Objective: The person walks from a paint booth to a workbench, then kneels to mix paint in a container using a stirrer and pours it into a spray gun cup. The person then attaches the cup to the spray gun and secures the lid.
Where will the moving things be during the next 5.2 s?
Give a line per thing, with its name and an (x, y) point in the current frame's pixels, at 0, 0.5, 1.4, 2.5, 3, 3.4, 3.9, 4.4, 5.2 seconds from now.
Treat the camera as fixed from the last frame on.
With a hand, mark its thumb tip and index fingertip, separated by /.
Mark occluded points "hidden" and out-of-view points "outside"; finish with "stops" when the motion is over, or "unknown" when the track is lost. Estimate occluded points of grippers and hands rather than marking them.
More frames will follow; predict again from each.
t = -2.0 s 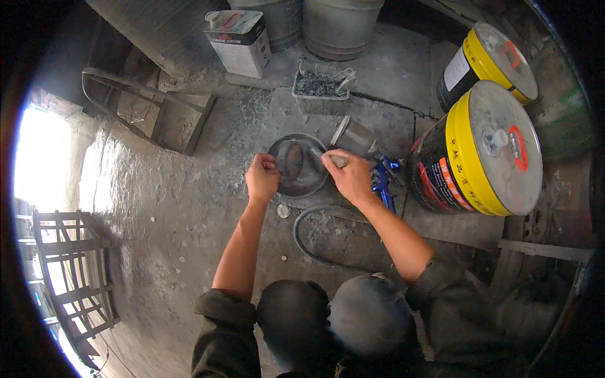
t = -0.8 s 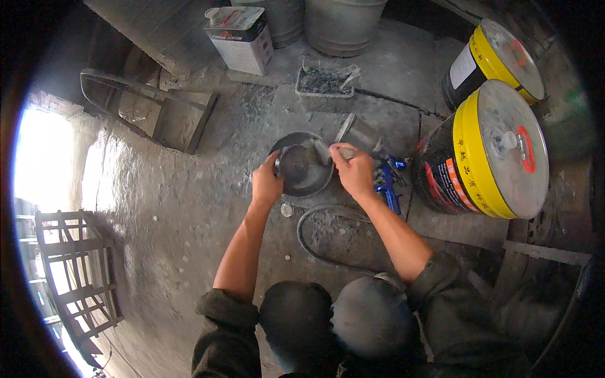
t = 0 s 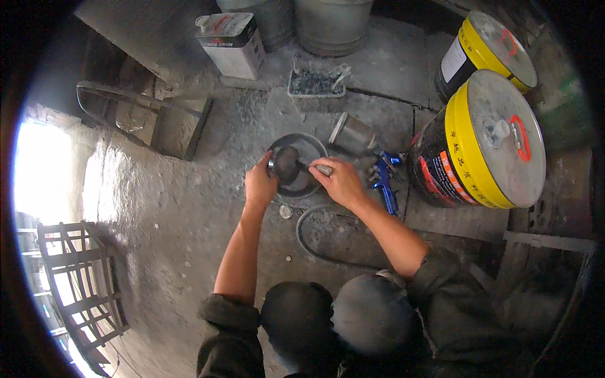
round gray cup lid: (285, 163) (288, 166) (288, 164) (236, 173) (254, 184) (254, 184) (254, 184) hidden hidden
gray paintbrush: (309, 167) (313, 152) (306, 169) (307, 175) (312, 181) (312, 181) (312, 181) (312, 181) (309, 162)
blue spray gun with gray cup: (382, 163) (382, 163) (382, 163) (382, 163) (382, 163) (389, 163) (365, 157) (241, 158) (243, 162)
left hand: (271, 178)/(270, 151) (271, 177)/(278, 153) (279, 178)/(277, 156) (234, 185)/(222, 178) (258, 195)/(249, 192) (238, 206)/(238, 197) (294, 204)/(293, 187) (259, 185)/(260, 187) (257, 180)/(258, 185)
right hand: (312, 168)/(314, 164) (325, 141)/(320, 148) (310, 175)/(311, 168) (314, 187)/(309, 181) (373, 195)/(370, 172) (387, 194)/(399, 183) (359, 203)/(374, 189) (338, 195)/(329, 172) (308, 168)/(315, 163)

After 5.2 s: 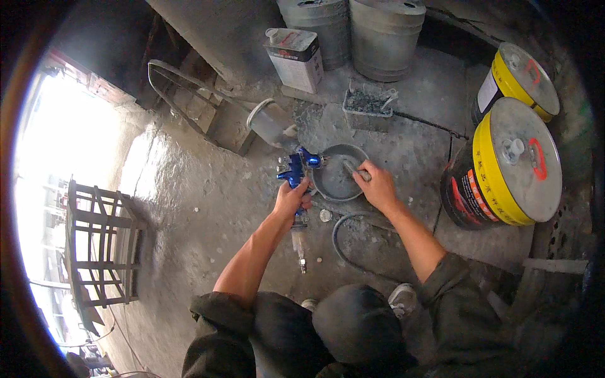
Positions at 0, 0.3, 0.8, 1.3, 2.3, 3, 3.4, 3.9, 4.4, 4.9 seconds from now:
gray paintbrush: (354, 170) (363, 183) (348, 175) (358, 181) (358, 179) (344, 177) (353, 181) (367, 160) (367, 164) (355, 165)
blue spray gun with gray cup: (298, 160) (309, 156) (311, 160) (310, 156) (309, 159) (310, 159) (307, 157) (320, 158) (316, 162) (320, 173)
left hand: (307, 178)/(307, 183) (312, 166)/(317, 177) (310, 163)/(315, 178) (308, 163)/(313, 177) (303, 165)/(309, 179) (303, 163)/(309, 176) (301, 162)/(307, 177) (316, 171)/(318, 184) (315, 178)/(311, 188) (318, 187)/(310, 194)
right hand: (353, 176)/(359, 173) (365, 179)/(369, 178) (356, 187)/(360, 183) (359, 181)/(364, 179) (361, 179)/(367, 179) (351, 192)/(354, 187) (356, 184)/(363, 179) (371, 155)/(373, 162) (369, 161)/(373, 165) (357, 168)/(361, 165)

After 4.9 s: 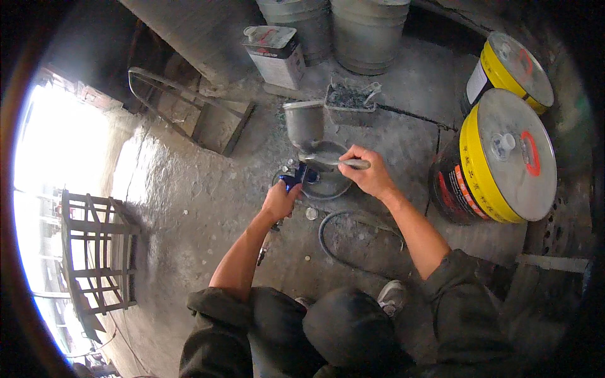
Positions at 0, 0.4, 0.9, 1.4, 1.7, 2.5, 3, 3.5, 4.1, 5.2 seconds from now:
gray paintbrush: (335, 163) (348, 165) (332, 159) (314, 160) (336, 157) (317, 147) (339, 167) (332, 159) (342, 169) (328, 176)
blue spray gun with gray cup: (302, 171) (279, 159) (275, 197) (284, 192) (287, 193) (294, 201) (285, 171) (283, 171) (270, 161) (275, 194)
left hand: (300, 185)/(293, 192) (275, 181)/(269, 181) (250, 206)/(257, 193) (259, 196)/(266, 188) (261, 194)/(268, 188) (271, 196)/(277, 191) (275, 194)/(271, 192) (271, 178)/(276, 195) (254, 174)/(267, 193) (258, 192)/(251, 219)
right hand: (338, 165)/(342, 162) (350, 159)/(355, 160) (332, 154)/(339, 154) (319, 148)/(326, 154) (334, 145)/(340, 151) (318, 125)/(326, 133) (341, 168)/(347, 165) (352, 140)/(352, 147) (343, 167)/(349, 168) (330, 179)/(335, 172)

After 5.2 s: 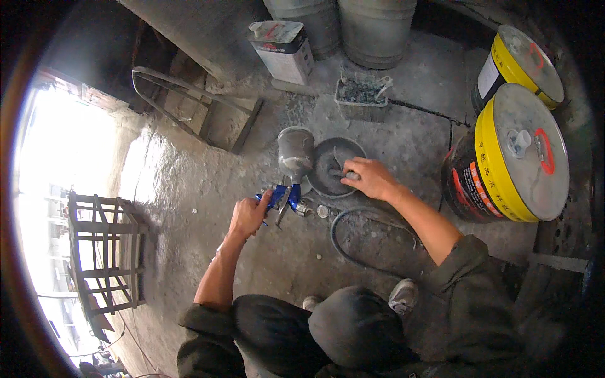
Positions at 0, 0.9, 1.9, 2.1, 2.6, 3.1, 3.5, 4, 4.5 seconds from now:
gray paintbrush: (341, 174) (344, 145) (329, 161) (355, 132) (348, 130) (364, 151) (357, 167) (347, 151) (357, 157)
blue spray gun with gray cup: (286, 193) (285, 180) (285, 188) (290, 186) (292, 173) (258, 176) (258, 183) (265, 184) (260, 191)
left hand: (269, 191)/(262, 218) (269, 192)/(274, 219) (292, 202)/(286, 213) (295, 209)/(286, 216) (281, 211)/(274, 197) (250, 209)/(245, 199) (252, 212)/(246, 206) (256, 214)/(252, 206) (247, 218)/(248, 208)
right hand: (343, 177)/(348, 170) (374, 128)/(373, 137) (340, 159)/(344, 158) (359, 128)/(362, 132) (357, 100)/(365, 115) (369, 134)/(375, 142) (356, 158)/(363, 163) (366, 148)/(363, 154) (365, 164)/(363, 158)

